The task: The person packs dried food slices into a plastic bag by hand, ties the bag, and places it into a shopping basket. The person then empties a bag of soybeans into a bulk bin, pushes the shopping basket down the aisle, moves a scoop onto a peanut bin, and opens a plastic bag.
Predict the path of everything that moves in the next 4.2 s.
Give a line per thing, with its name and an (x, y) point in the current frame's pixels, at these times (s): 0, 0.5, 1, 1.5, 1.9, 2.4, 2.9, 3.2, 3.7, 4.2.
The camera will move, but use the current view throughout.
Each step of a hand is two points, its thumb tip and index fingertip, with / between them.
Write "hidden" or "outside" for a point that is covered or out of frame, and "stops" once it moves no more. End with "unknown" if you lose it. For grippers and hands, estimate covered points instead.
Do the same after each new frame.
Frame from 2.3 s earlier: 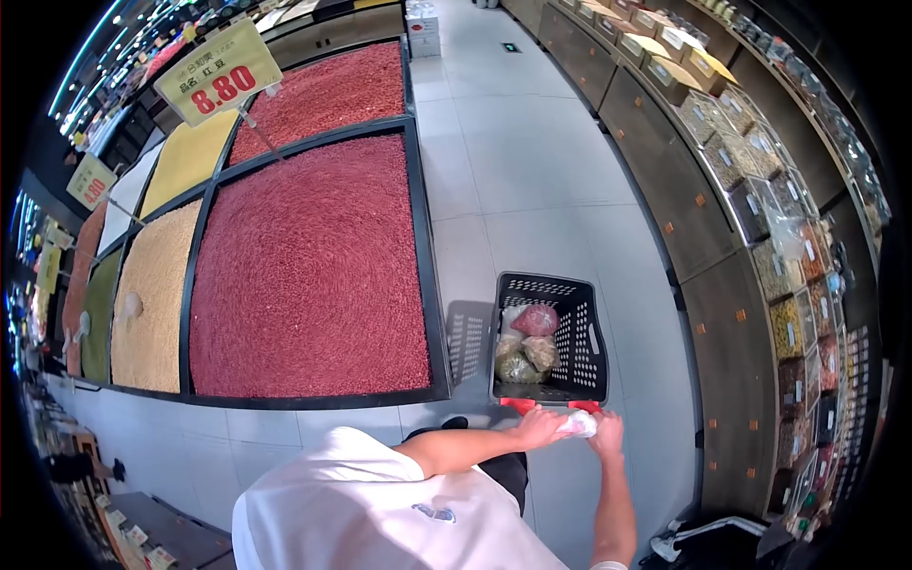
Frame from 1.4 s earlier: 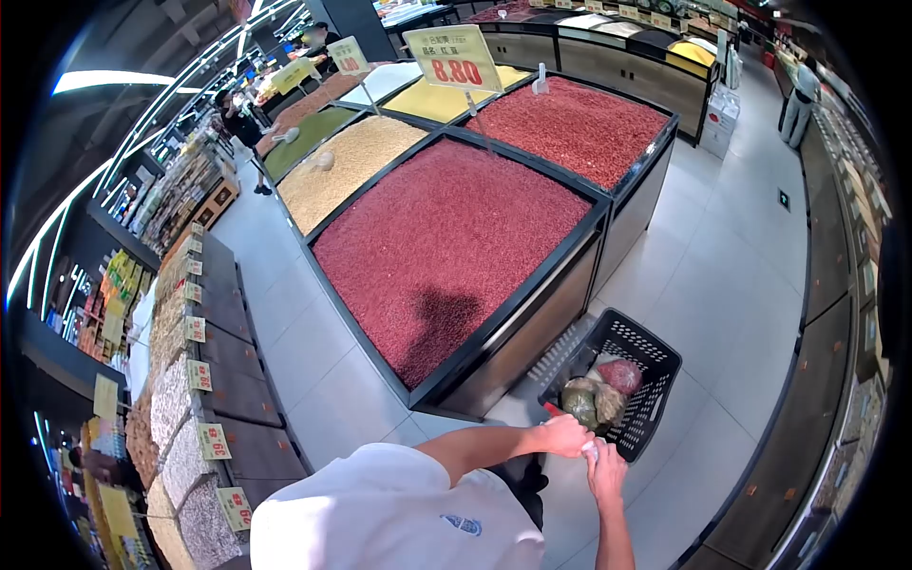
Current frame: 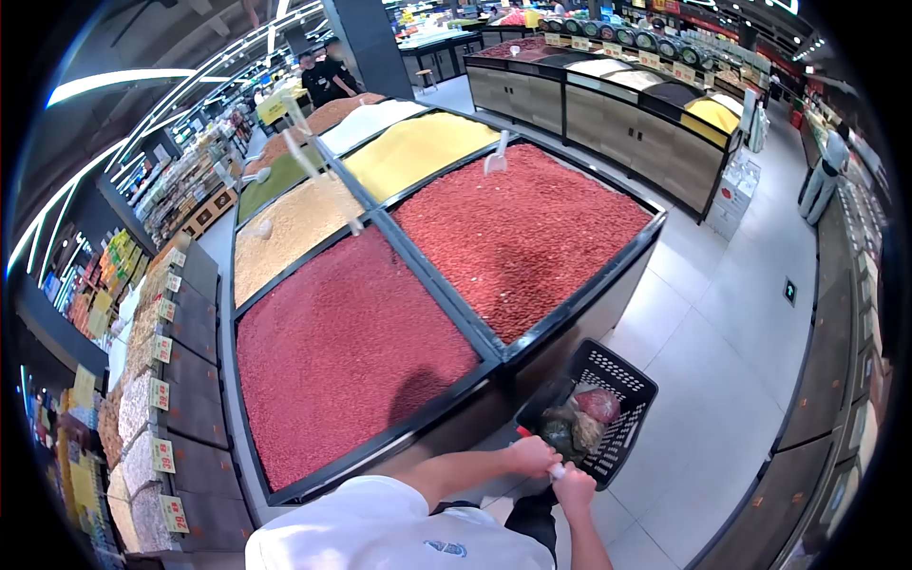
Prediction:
black shopping basket with red handle: (589, 413) (635, 366) (673, 307) (694, 267) (707, 242) (711, 212) (697, 190) (681, 180) (659, 167) (635, 149)
thin clear plastic bag: (557, 472) (598, 413) (647, 346) (683, 300) (707, 274) (726, 245) (724, 215) (716, 200) (694, 181) (663, 164)
left hand: (546, 471)/(549, 461) (587, 414)/(589, 404) (640, 345)/(639, 336) (676, 297)/(675, 292) (699, 273)/(699, 269) (722, 244)/(719, 242) (723, 216)/(719, 215) (716, 202)/(712, 201) (695, 185)/(691, 185) (667, 165)/(662, 165)
right hand: (559, 473)/(566, 476) (603, 419)/(608, 418) (650, 351)/(656, 352) (685, 304)/(689, 306) (708, 275)/(713, 277) (727, 247)/(731, 246) (726, 216)/(726, 215) (717, 199)/(717, 199) (695, 177)/(695, 176) (666, 164)/(666, 162)

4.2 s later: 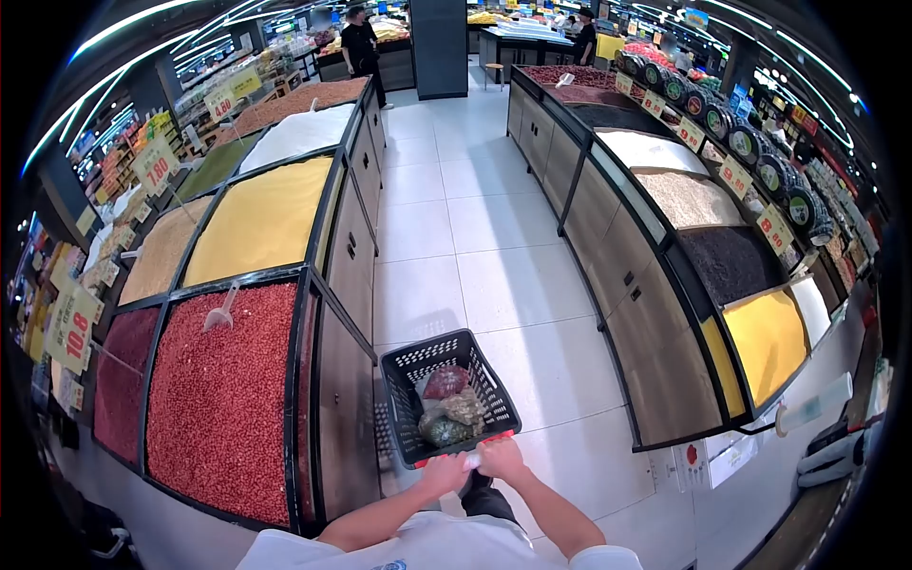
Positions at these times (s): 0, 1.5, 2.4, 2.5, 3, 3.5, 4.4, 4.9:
black shopping basket with red handle: (449, 398) (407, 278) (388, 236) (388, 230) (391, 209) (391, 193) (393, 173) (394, 159)
thin clear plastic bag: (472, 460) (419, 329) (405, 275) (402, 269) (396, 244) (391, 224) (388, 197) (391, 181)
left hand: (466, 471)/(460, 462) (413, 334)/(407, 329) (397, 278)/(394, 275) (395, 272)/(392, 268) (389, 246)/(385, 245) (385, 227)/(382, 226) (382, 200)/(379, 198) (384, 181)/(383, 180)
right hand: (483, 462)/(487, 457) (429, 329)/(435, 328) (411, 277)/(417, 273) (409, 271)/(414, 268) (403, 244)/(407, 243) (398, 222)/(402, 221) (394, 195)/(397, 195) (397, 181)/(400, 181)

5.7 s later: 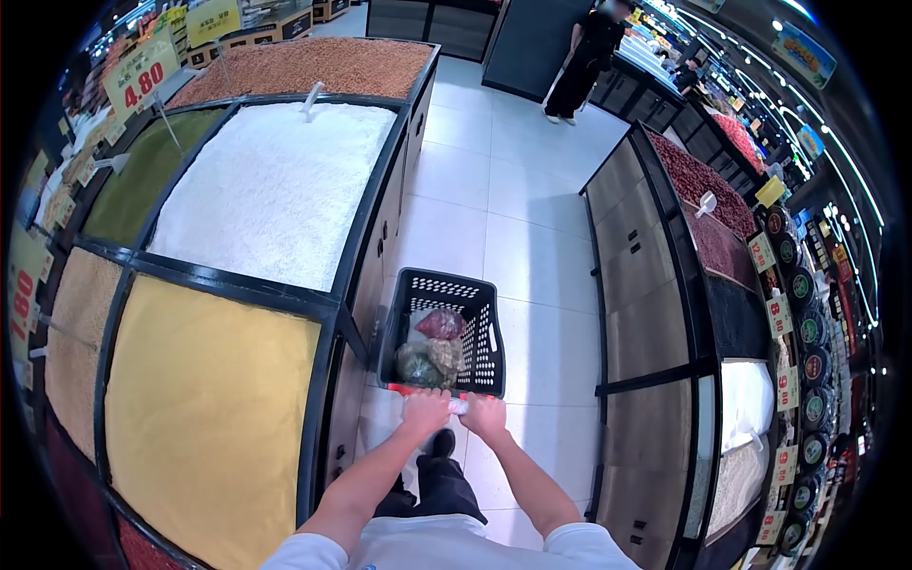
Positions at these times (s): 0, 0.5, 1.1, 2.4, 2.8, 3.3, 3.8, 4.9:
black shopping basket with red handle: (442, 333) (433, 317) (437, 319) (457, 250) (459, 199) (460, 172) (470, 140) (453, 120)
thin clear plastic bag: (457, 408) (467, 377) (471, 373) (469, 298) (442, 223) (477, 181) (483, 148) (468, 124)
left hand: (445, 407)/(442, 402) (453, 379)/(451, 376) (457, 381)/(453, 380) (457, 300)/(453, 293) (489, 179)/(491, 170) outside (322, 85)/(330, 94) (295, 89)/(298, 91)
right hand: (466, 409)/(473, 407) (470, 381)/(481, 376) (474, 381)/(481, 373) (472, 306)/(481, 300) (479, 229)/(482, 224) (494, 182)/(499, 181) (499, 148)/(503, 147) (481, 121)/(485, 121)

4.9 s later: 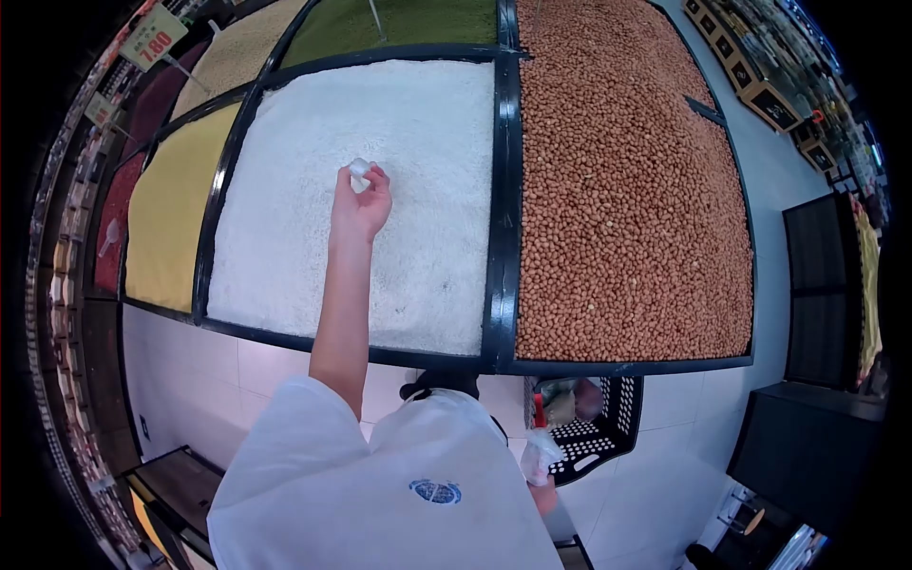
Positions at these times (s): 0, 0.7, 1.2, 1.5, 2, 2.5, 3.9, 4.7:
black shopping basket with red handle: (584, 420) (629, 417) stops
thin clear plastic bag: (540, 455) (566, 432) (624, 413) (632, 405) (665, 392) (645, 362) (559, 358) (551, 351)
clear plastic scoop: (359, 174) (388, 229) (473, 238) (395, 201) (574, 260) (629, 241) stops
left hand: (348, 162)/(370, 163) (361, 224)/(399, 225) (448, 276)/(470, 270) (351, 243)/(393, 223) (528, 292)/(546, 290) (606, 243)/(609, 255) (558, 347)/(563, 334) (516, 314)/(528, 313)
right hand: (535, 476)/(542, 481) (556, 453)/(561, 458) (609, 438)/(603, 437) (618, 432)/(610, 432) (645, 420)/(648, 411) (629, 403)/(632, 389) (578, 367)/(593, 384) (597, 368)/(616, 356)

